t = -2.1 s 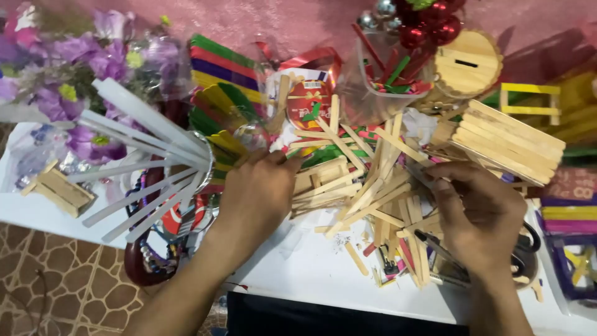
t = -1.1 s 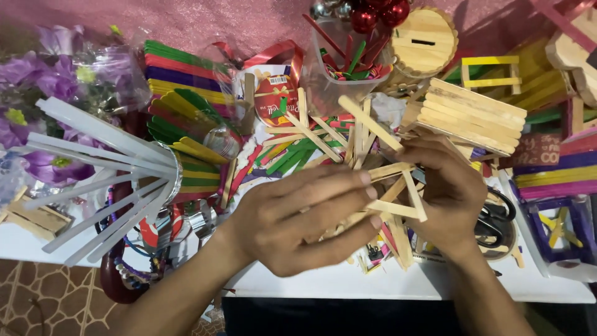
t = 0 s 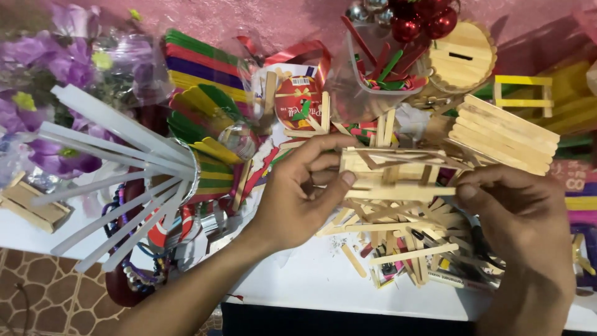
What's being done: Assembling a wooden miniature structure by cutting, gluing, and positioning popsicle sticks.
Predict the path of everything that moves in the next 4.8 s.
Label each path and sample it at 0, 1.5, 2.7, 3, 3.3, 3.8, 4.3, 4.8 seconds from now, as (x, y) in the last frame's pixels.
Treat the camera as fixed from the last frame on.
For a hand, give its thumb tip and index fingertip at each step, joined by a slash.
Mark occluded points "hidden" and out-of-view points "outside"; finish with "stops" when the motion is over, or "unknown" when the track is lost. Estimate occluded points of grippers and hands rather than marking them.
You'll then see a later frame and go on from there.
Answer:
miniature popsicle-stick table with cross-braced legs: (392, 179) (401, 191) (402, 194) (398, 195) (398, 196) (396, 196) stops
plain wooden popsicle stick: (403, 192) (398, 205) (397, 207) (395, 209) (395, 212) (393, 213) stops
left hand: (354, 176)/(358, 147) (359, 179)/(364, 162) (364, 184)/(364, 169) (362, 184)/(361, 168) (364, 184)/(369, 167) (362, 182)/(369, 164) (367, 186)/(368, 170) (363, 184)/(367, 170)
right hand: (462, 190)/(457, 185) (447, 181)/(459, 162) (443, 189)/(449, 171) (445, 198)/(445, 163) (432, 185)/(437, 165) (429, 185)/(437, 167) (426, 188)/(434, 169) (424, 186)/(428, 169)

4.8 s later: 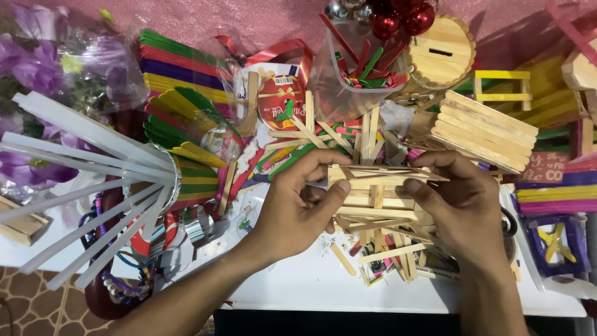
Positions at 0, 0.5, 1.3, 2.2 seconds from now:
miniature popsicle-stick table with cross-braced legs: (377, 195) (376, 197) (378, 194) (405, 236)
plain wooden popsicle stick: (376, 213) (375, 215) (377, 212) (402, 253)
left hand: (347, 183)/(351, 168) (345, 181)/(349, 168) (343, 178)/(346, 164) (367, 215)/(373, 198)
right hand: (408, 183)/(412, 166) (404, 184)/(411, 166) outside (595, 291)/(592, 298)

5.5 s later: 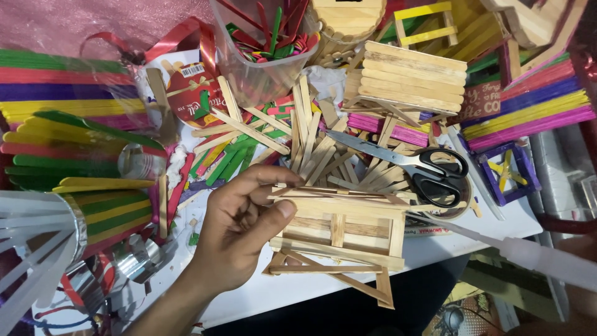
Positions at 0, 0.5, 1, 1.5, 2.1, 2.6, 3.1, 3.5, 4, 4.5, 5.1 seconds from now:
miniature popsicle-stick table with cross-braced legs: (338, 230) (337, 232) (339, 230) (351, 231) (327, 246) (330, 243) (346, 241) (365, 249) (369, 248) (326, 253) (304, 236)
plain wooden popsicle stick: (337, 253) (336, 255) (339, 251) (348, 248) (329, 263) (332, 263) (345, 261) (361, 273) (366, 270) (326, 271) (309, 256)
small white glue bottle with long nozzle: hidden hidden (528, 181) (407, 179) (372, 193) (372, 187) (384, 181) (394, 185) (403, 183) (368, 198) (472, 210)
left hand: (294, 205)/(302, 187) (292, 205)/(301, 186) (294, 212)/(297, 191) (302, 217)/(307, 201) (318, 242)/(327, 207) (316, 248)/(313, 209) (298, 263)/(316, 197) (296, 257)/(329, 219) (301, 254)/(333, 220) (317, 258)/(325, 215) (295, 229)/(299, 194)

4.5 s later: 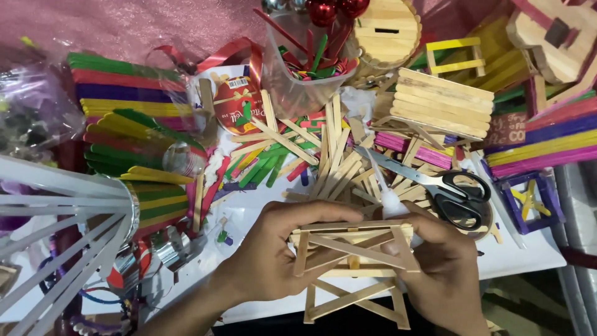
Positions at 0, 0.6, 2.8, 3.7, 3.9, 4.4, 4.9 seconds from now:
miniature popsicle-stick table with cross-braced legs: (354, 256) (336, 236) (342, 253) (343, 252) (342, 251) (343, 249) (343, 237)
plain wooden popsicle stick: (353, 273) (340, 255) (346, 275) (348, 273) (347, 272) (347, 269) (349, 255)
small white glue bottle with long nozzle: (396, 209) (497, 229) hidden (551, 276) (554, 275) (544, 273) (551, 246)
left hand: (348, 257)/(358, 218) (328, 229)/(333, 197) (340, 239)/(349, 215) (339, 236)/(349, 213) (339, 237)/(347, 213) (340, 237)/(348, 211) (334, 232)/(341, 202)
right hand: (384, 243)/(378, 228) (491, 238)/(525, 218) unknown

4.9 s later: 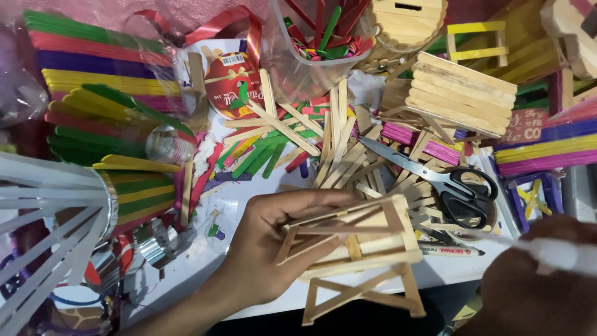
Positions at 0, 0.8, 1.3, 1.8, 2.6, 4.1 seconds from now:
miniature popsicle-stick table with cross-braced legs: (353, 245) (341, 254) (341, 229) (338, 241) (339, 249) (355, 242)
plain wooden popsicle stick: (359, 265) (344, 271) (348, 249) (344, 264) (341, 268) (357, 262)
small white glue bottle with long nozzle: (564, 256) (470, 194) (485, 218) (552, 218) (429, 186) (390, 182)
left hand: (344, 238)/(351, 204) (346, 254)/(345, 219) (331, 222)/(331, 186) (331, 224)/(339, 196) (337, 246)/(342, 206) (329, 240)/(344, 200)
right hand: outside (453, 234)/(440, 207) (474, 228)/(468, 209) (546, 211)/(539, 218) (426, 236)/(409, 190) (376, 217)/(381, 205)

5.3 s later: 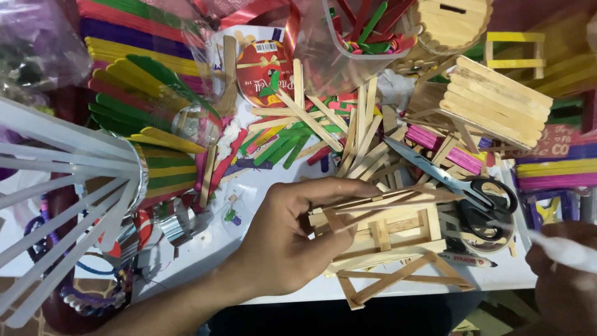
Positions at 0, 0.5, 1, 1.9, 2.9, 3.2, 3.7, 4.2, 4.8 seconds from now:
miniature popsicle-stick table with cross-braced legs: (382, 235) (382, 238) (380, 239) (377, 239) (361, 261) (347, 261) (343, 254) (343, 250) (426, 193)
small white glue bottle with long nozzle: (571, 254) (529, 266) (535, 284) (557, 219) (455, 226) (492, 211) (380, 223) (376, 233) hidden
left hand: (351, 228)/(375, 191) (353, 225)/(378, 197) (350, 224)/(376, 200) (344, 230)/(370, 197) (361, 252)/(361, 211) (358, 258)/(368, 234) (339, 248)/(351, 197) (338, 243)/(344, 174) (306, 194)/(343, 134)
right hand: (530, 248)/(534, 266) (518, 266)/(522, 264) (552, 288)/(533, 251) (593, 278)/(564, 208) (452, 234)/(464, 205) (491, 221)/(499, 197) (402, 258)/(355, 214) (372, 265)/(350, 231) (480, 199)/(427, 148)

